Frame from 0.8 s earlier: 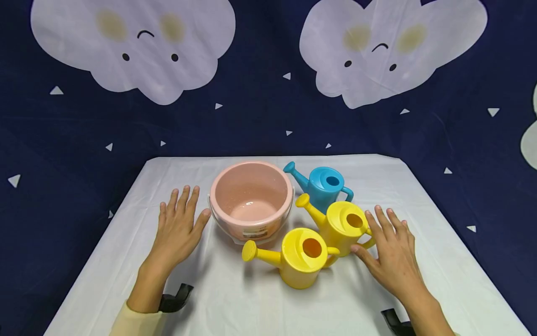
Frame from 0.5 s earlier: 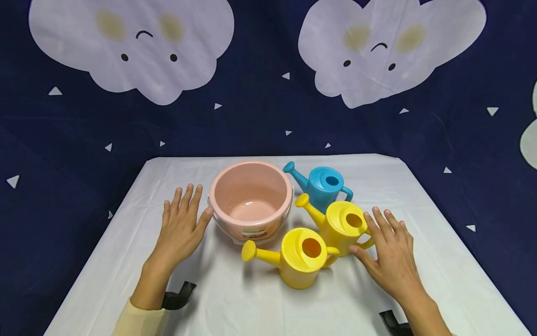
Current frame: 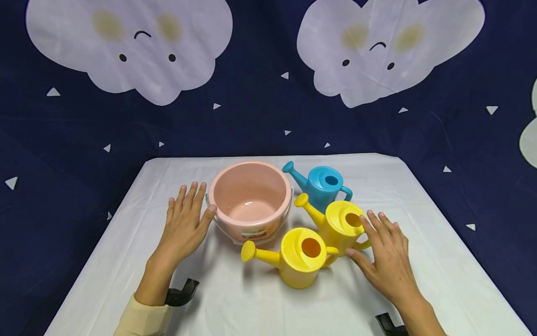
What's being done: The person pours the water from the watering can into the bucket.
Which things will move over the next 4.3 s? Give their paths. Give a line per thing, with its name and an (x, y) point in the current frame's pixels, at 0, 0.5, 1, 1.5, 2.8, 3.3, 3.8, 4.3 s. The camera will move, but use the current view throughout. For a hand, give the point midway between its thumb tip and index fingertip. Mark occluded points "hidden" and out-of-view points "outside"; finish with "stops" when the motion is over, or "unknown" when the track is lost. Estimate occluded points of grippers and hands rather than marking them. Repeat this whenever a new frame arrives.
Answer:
right hand: (354, 234) (350, 238) (348, 243) (343, 249) (334, 255) (331, 255) (328, 253) (327, 253)

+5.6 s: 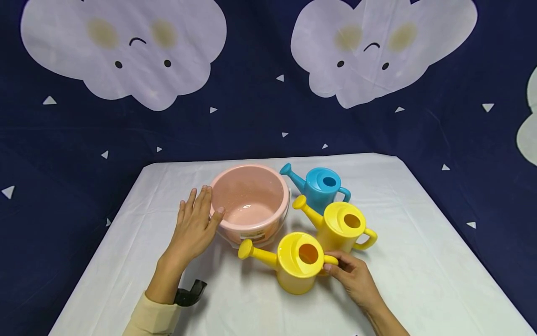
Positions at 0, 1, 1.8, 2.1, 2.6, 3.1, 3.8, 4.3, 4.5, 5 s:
yellow watering can: (299, 263) (300, 265) (301, 266) (303, 265) (307, 262) (314, 249) (319, 220) (320, 203) (318, 199) (316, 188)
right hand: (325, 262) (324, 261) (326, 261) (329, 259) (335, 252) (345, 238) (354, 209) (354, 191) (352, 187) (348, 174)

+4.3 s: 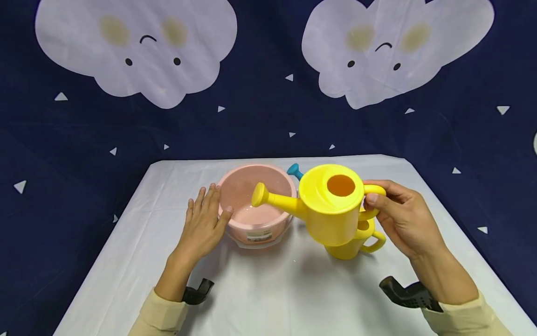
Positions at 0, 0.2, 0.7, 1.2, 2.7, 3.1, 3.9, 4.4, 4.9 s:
yellow watering can: (331, 204) (329, 201) (327, 190) (326, 181) (325, 166) (324, 163) (324, 162) (321, 161) (319, 162)
right hand: (366, 193) (363, 189) (360, 175) (356, 166) (350, 144) (347, 141) (342, 139) (336, 138) (331, 137)

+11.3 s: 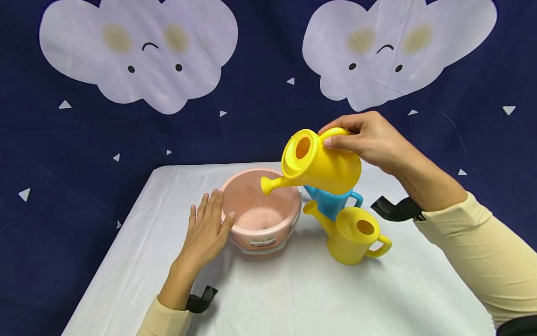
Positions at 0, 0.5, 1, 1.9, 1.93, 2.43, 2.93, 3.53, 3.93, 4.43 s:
yellow watering can: (321, 162) (320, 163) (320, 162) (318, 164) (318, 164) (316, 164) (314, 165) (312, 166) stops
right hand: (321, 138) (319, 139) (318, 139) (315, 140) (315, 140) (311, 141) (309, 142) (305, 144) stops

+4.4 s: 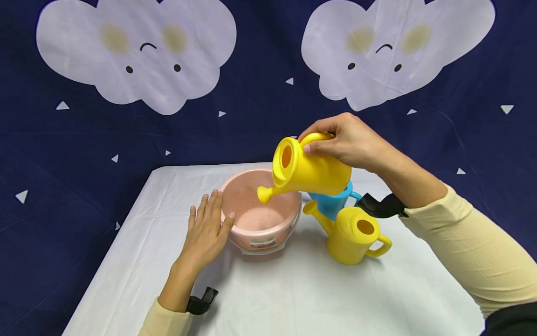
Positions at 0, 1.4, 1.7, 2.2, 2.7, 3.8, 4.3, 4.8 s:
right hand: (302, 146) (300, 146) (300, 147) (300, 147) (302, 147) (311, 145) (316, 145) (319, 147)

